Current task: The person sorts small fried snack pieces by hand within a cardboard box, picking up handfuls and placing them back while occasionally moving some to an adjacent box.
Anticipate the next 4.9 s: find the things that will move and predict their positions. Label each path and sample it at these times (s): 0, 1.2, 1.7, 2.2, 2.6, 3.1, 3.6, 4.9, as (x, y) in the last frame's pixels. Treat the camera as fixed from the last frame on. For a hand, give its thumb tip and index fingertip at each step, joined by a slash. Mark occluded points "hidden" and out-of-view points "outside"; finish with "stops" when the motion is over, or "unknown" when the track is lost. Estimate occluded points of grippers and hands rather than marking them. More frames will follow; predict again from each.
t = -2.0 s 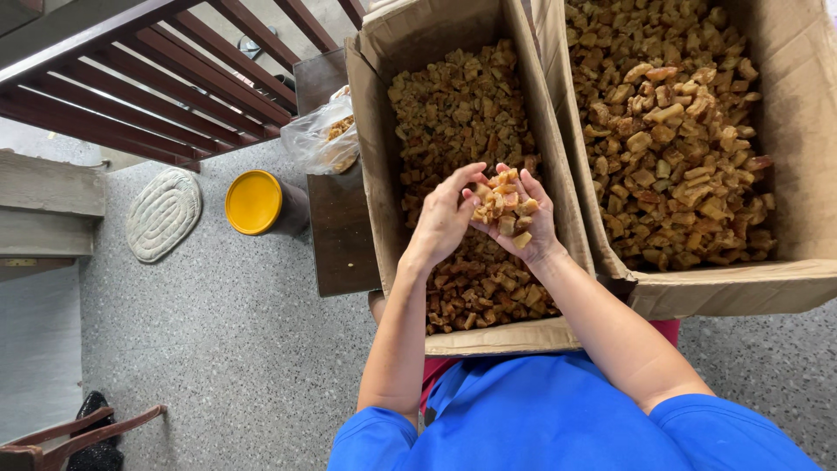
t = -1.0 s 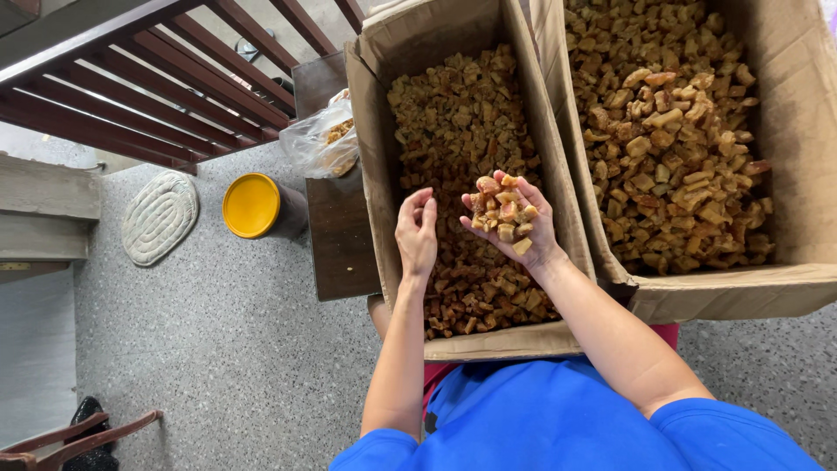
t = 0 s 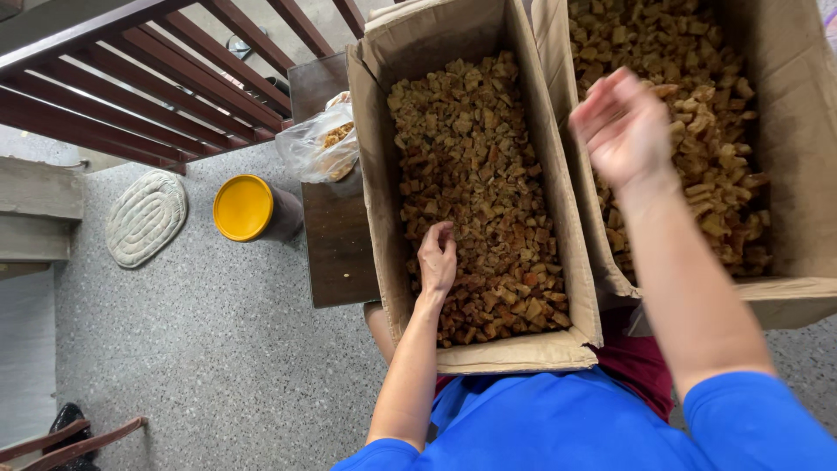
handful of fried snack pieces: hidden hidden (463, 238) (495, 213) (494, 221) (513, 206) (510, 203) (502, 206)
left hand: (449, 236)/(448, 223) (488, 199)/(473, 168) (458, 225)/(469, 213) (451, 218)/(455, 203) (473, 204)/(492, 184) (470, 261)/(427, 228) (477, 254)/(475, 236) (426, 183)/(458, 181)
right hand: (619, 76)/(613, 85) (532, 172)/(529, 176) (525, 174)/(517, 179) (512, 194)/(480, 192) (508, 191)/(478, 201) (531, 177)/(507, 186) (517, 186)/(509, 175) (524, 184)/(489, 178)

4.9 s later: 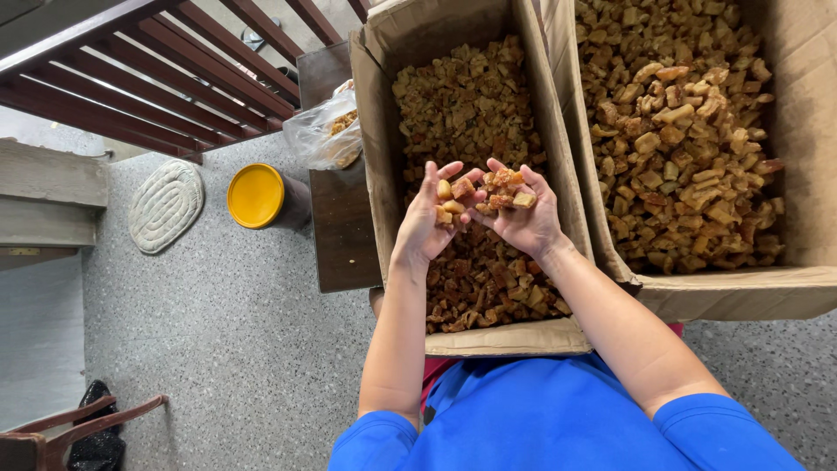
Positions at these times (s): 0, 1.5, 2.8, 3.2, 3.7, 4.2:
handful of fried snack pieces: (504, 190) (495, 192) (485, 205) (478, 204) (487, 215) (492, 216)
left hand: (427, 166)/(459, 165) (454, 186)/(481, 186) (462, 184)/(477, 184) (436, 182)/(467, 184) (478, 195)/(474, 189) (482, 183)/(478, 184)
right hand: (525, 167)/(491, 162) (524, 164)/(494, 173) (491, 194)/(478, 195) (493, 197)/(478, 184) (487, 191)/(468, 197) (494, 186)/(475, 193)

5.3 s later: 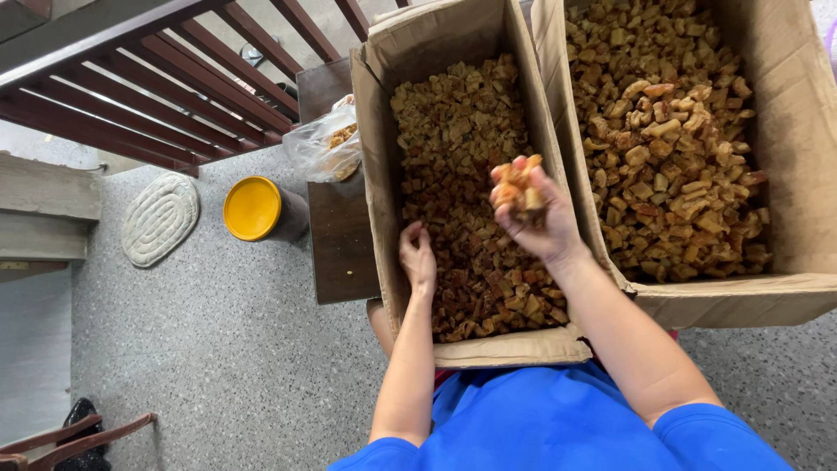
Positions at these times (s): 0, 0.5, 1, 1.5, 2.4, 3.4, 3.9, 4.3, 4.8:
handful of fried snack pieces: (518, 187) (640, 43) hidden hidden hidden hidden hidden hidden hidden
left hand: (422, 227)/(419, 219) (449, 258)/(426, 235) (500, 323)/(470, 268) (476, 338)/(455, 325) (482, 289)/(487, 289) (483, 268)/(466, 233) (472, 236)/(445, 221) (462, 230)/(461, 226) (475, 228)/(492, 181)
right hand: (533, 165)/(517, 167) outside (502, 192)/(501, 181) (541, 324)/(542, 319) (490, 274)/(494, 265) (500, 251)/(483, 222) (508, 241)/(493, 217) (490, 196)/(477, 192) (527, 179)/(478, 187)

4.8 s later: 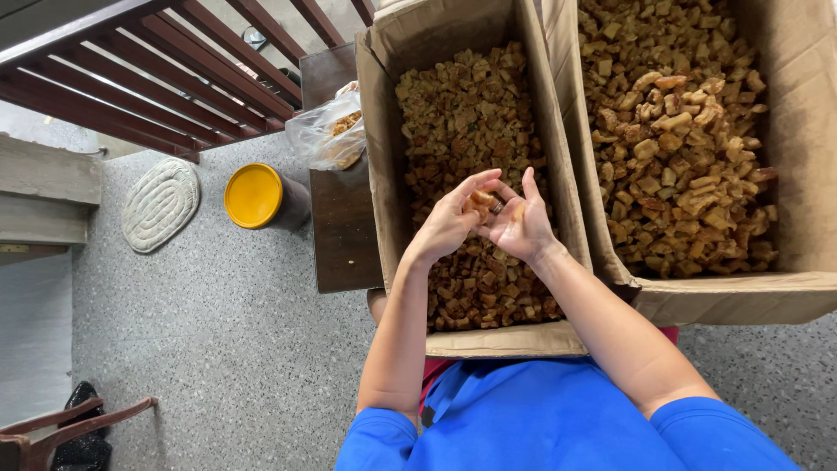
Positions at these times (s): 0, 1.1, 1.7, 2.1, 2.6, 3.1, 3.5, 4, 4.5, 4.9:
handful of fried snack pieces: (487, 203) (476, 203) (534, 186) (529, 191) (505, 201) (512, 199) (515, 196) (516, 197) (500, 205) (504, 203)
left hand: (478, 218)/(497, 171) (450, 184)/(457, 173) (539, 267)/(526, 218) (469, 232)/(452, 226) (488, 170)/(510, 173) (464, 171)/(474, 157) (483, 281)/(464, 247) (425, 208)/(449, 205) (491, 168)/(502, 163) (465, 178)/(465, 165)
right hand: (532, 170)/(482, 177) (497, 185)/(476, 185) (556, 155)/(538, 153) (552, 156)/(530, 155) (547, 158)/(500, 160) (536, 163)/(504, 166) (533, 163)/(513, 161) (544, 161)/(510, 154) (520, 168)/(486, 171) (528, 167)/(493, 164)

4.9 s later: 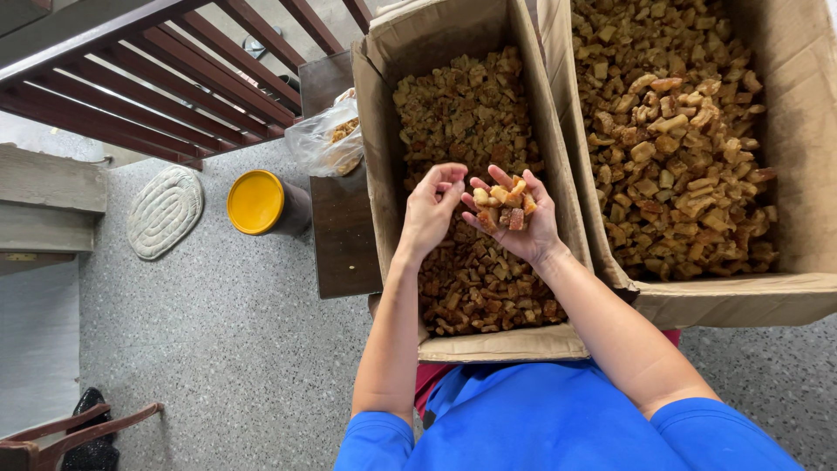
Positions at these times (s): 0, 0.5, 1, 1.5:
handful of fried snack pieces: (504, 207) (502, 203) (512, 198) (530, 169)
left hand: (464, 182)/(464, 169) (475, 210)/(479, 197) (443, 197)/(442, 192) (559, 292)/(554, 233)
right hand: (527, 171)/(492, 167) (525, 174)/(488, 169) (535, 170)/(503, 166) (553, 141)/(528, 138)

